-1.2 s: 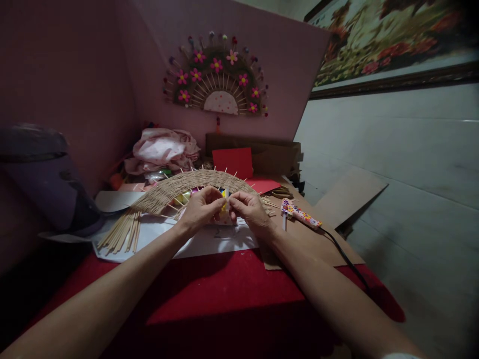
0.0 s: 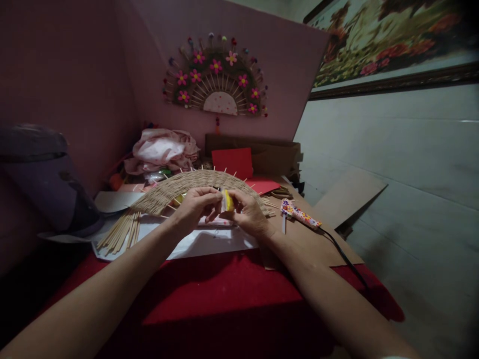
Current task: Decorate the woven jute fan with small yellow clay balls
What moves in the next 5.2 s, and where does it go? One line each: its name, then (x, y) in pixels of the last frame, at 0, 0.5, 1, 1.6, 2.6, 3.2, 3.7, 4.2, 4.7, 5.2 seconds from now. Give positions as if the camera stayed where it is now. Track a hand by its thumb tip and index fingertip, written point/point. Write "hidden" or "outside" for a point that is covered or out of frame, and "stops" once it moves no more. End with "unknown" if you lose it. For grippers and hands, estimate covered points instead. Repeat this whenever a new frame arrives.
yellow clay packet: (228, 201) (227, 203) (228, 203) (220, 196) stops
left hand: (224, 196)/(221, 203) (225, 195)/(220, 203) (226, 198)/(221, 200) (227, 204)/(224, 184) (230, 199)/(225, 196) stops
right hand: (220, 213)/(220, 197) (222, 213)/(219, 199) (222, 213)/(220, 198) (220, 210)/(223, 192) (231, 199)/(229, 202) stops

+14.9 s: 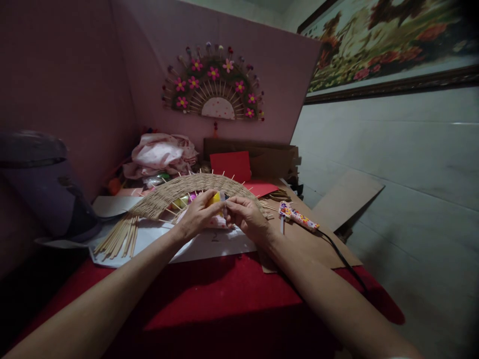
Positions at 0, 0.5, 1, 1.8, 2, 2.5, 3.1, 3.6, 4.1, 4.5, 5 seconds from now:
yellow clay packet: (219, 199) (218, 200) (218, 200) (218, 200) (219, 200) (218, 200) (218, 200) (219, 200) (219, 200) (228, 196) (228, 197)

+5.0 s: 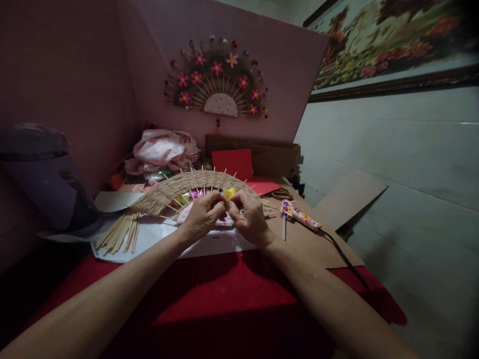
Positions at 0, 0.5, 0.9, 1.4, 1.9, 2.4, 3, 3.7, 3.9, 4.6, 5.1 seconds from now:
yellow clay packet: (230, 194) (228, 190) (224, 191) (223, 195) (221, 196) (221, 195) (223, 197) (214, 190) (218, 193) (211, 192) (214, 194)
left hand: (224, 205)/(226, 209) (226, 206)/(224, 214) (230, 203)/(226, 211) (223, 207)/(223, 215) (221, 207)/(222, 216) (222, 208)/(218, 218) (224, 209)/(218, 220) (224, 200)/(218, 214) (212, 183)/(209, 185) (218, 189)/(213, 188) (219, 191)/(214, 193)
right hand: (232, 204)/(231, 208) (230, 204)/(230, 209) (232, 207)/(228, 211) (227, 207)/(225, 209) (225, 207)/(226, 209) (227, 210)/(224, 209) (231, 203)/(233, 204) (228, 207)/(219, 193) (233, 199)/(226, 187) (228, 201)/(223, 199) (229, 204)/(224, 188)

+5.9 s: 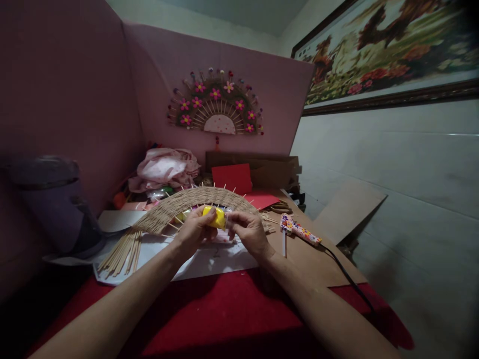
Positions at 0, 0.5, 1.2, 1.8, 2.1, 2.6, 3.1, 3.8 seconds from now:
left hand: (218, 208)/(218, 213) (220, 211)/(221, 206) (220, 210)/(220, 215) (218, 206)/(220, 214) (219, 208)/(220, 215) (217, 205)/(219, 217) (215, 204)/(214, 220) (222, 217)/(220, 209)
right hand: (224, 222)/(223, 220) (233, 212)/(229, 214) (225, 222)/(222, 208) (224, 223)/(225, 217) (223, 224)/(220, 209) (222, 228)/(220, 223) (223, 227)/(220, 223) (231, 216)/(226, 215)

